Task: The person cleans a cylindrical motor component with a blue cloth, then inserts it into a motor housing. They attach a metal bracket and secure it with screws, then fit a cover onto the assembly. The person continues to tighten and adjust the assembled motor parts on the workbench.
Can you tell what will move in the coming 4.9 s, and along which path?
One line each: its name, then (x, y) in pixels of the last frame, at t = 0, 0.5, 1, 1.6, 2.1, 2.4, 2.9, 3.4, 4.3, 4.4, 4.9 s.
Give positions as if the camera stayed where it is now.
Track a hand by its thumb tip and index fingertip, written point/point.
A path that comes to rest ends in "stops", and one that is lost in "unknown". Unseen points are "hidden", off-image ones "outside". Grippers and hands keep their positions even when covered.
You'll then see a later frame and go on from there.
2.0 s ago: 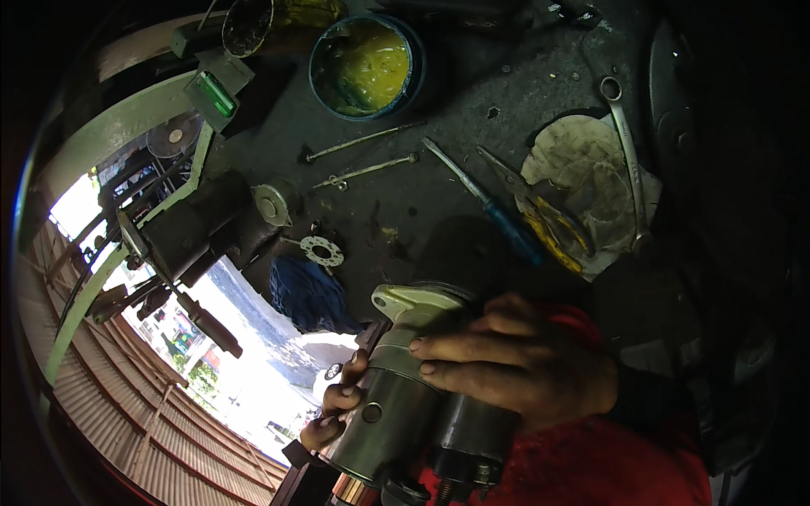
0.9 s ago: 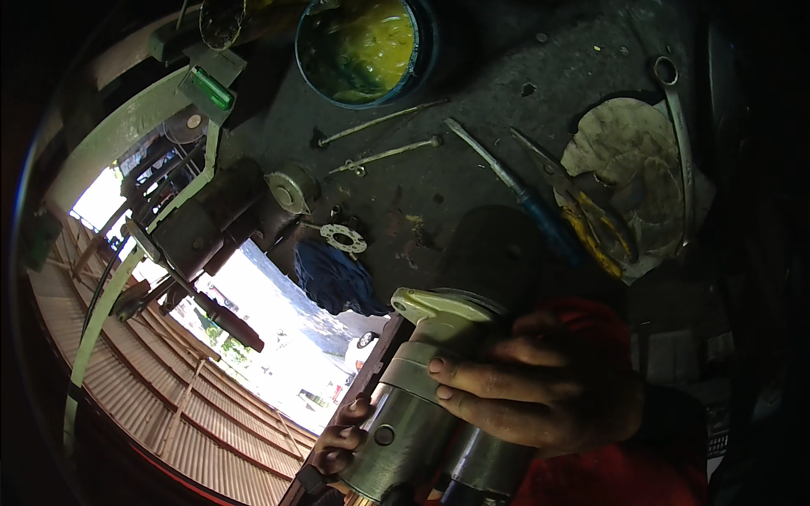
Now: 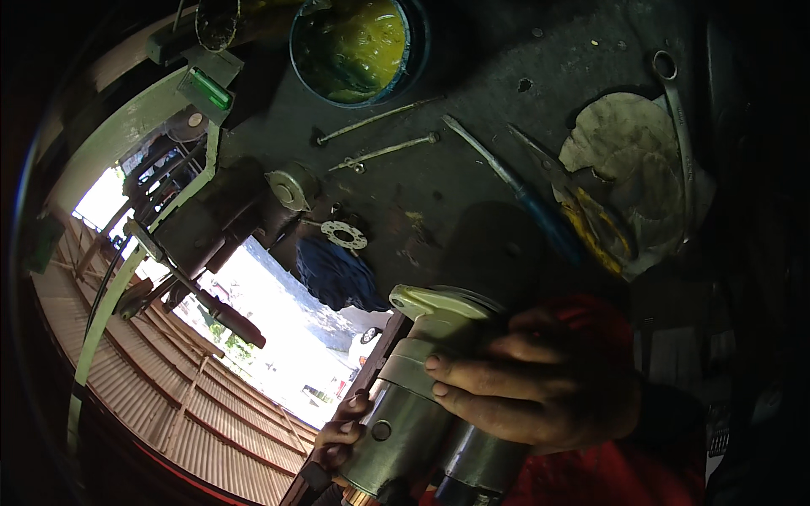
silver starter motor assembly: (433, 409) (436, 405) (418, 405) (428, 372) (423, 342) (421, 348) (420, 333) (423, 337) (420, 359) (415, 361) (406, 351)
left hand: (317, 479)/(327, 453) (327, 467)/(335, 437) (455, 429)/(312, 407) (446, 376)/(370, 343) (443, 360)/(373, 318) (450, 375)/(379, 331) (450, 371)/(374, 324) (443, 372)/(376, 338) (425, 398)/(335, 381) (416, 402)/(320, 390) (397, 392)/(337, 347)
right hand: (477, 411)/(454, 394) (485, 412)/(451, 389) (493, 391)/(447, 366) (480, 377)/(516, 400) (427, 347)/(474, 356) (423, 345)/(478, 356) (409, 320)/(476, 348) (408, 329)/(475, 343) (409, 328)/(474, 350) (410, 324)/(475, 347) (400, 344)/(460, 357)

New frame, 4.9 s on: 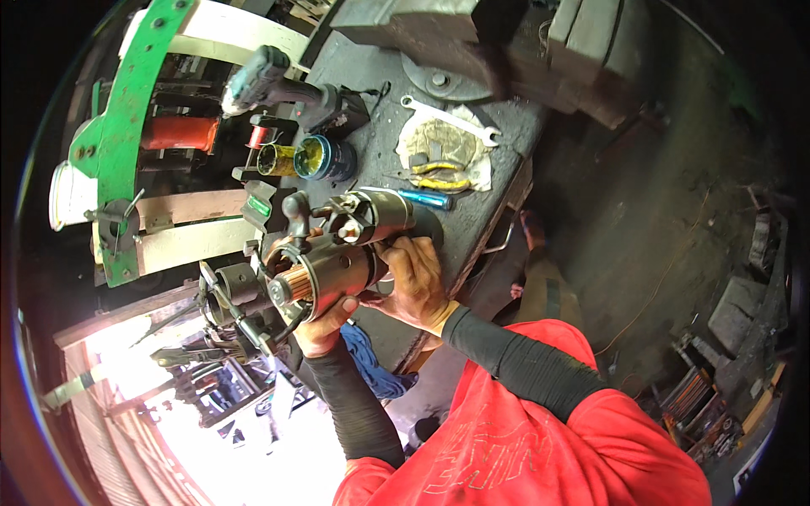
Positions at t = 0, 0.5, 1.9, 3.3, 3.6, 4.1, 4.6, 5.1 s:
silver starter motor assembly: (344, 253) (329, 260) (328, 265) (364, 242) (354, 246) (364, 244) (341, 232) (362, 230)
left hand: (351, 306)/(305, 249) (307, 328)/(282, 302) (299, 332)/(297, 316) (391, 273)/(373, 258) (387, 292)/(301, 245) (401, 268)/(338, 240) (365, 251)/(320, 218) (340, 176)/(371, 190)
right hand: (357, 291)/(379, 252) (357, 296)/(369, 250) (359, 292)/(370, 247) (434, 271)/(425, 229) (425, 248)/(392, 172) (406, 257)/(343, 210) (374, 238)/(348, 201) (384, 187)/(376, 178)

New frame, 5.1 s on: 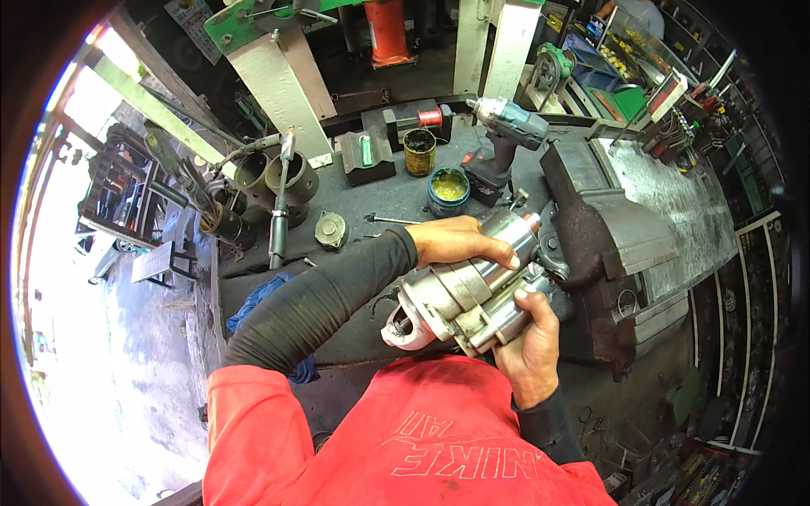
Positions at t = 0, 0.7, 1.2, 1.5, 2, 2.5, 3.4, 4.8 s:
silver starter motor assembly: (471, 288) (466, 312) (470, 309) (471, 308) (476, 304) (481, 305) (483, 306) (485, 312)
left hand: (514, 262)/(491, 271) (495, 292)/(481, 305) (482, 289)/(474, 295) (482, 284)/(473, 292) (475, 275)/(473, 291) (484, 277)/(476, 290) (492, 277)/(481, 287) (492, 286)/(482, 296)
right hand: (519, 291)/(510, 275) (502, 345)/(492, 323) (502, 342)/(493, 317) (502, 341)/(494, 314) (507, 337)/(498, 310) (511, 338)/(501, 311) (512, 338)/(503, 312) (513, 344)/(507, 322)

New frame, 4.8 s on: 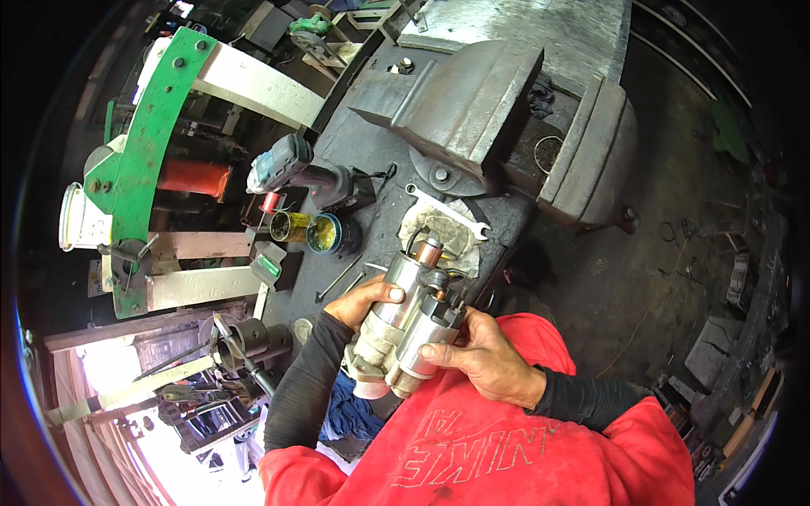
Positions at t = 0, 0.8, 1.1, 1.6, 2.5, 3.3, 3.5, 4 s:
silver starter motor assembly: (405, 323) (408, 329) (410, 330) (435, 345) (427, 352) (394, 347) (391, 348) (356, 332)
left hand: (396, 294)/(419, 289) (405, 296)/(425, 286) (407, 297)/(429, 295) (434, 306)/(459, 305) (409, 303)/(446, 303) (368, 321)/(396, 306) (365, 326)/(390, 305) (345, 330)/(338, 295)
right hand: (425, 348)/(423, 319) (433, 349)/(428, 320) (433, 352)/(430, 322) (465, 361)/(453, 330) (447, 331)/(439, 320) (408, 331)/(406, 323) (401, 333)/(402, 324) (360, 338)/(364, 299)

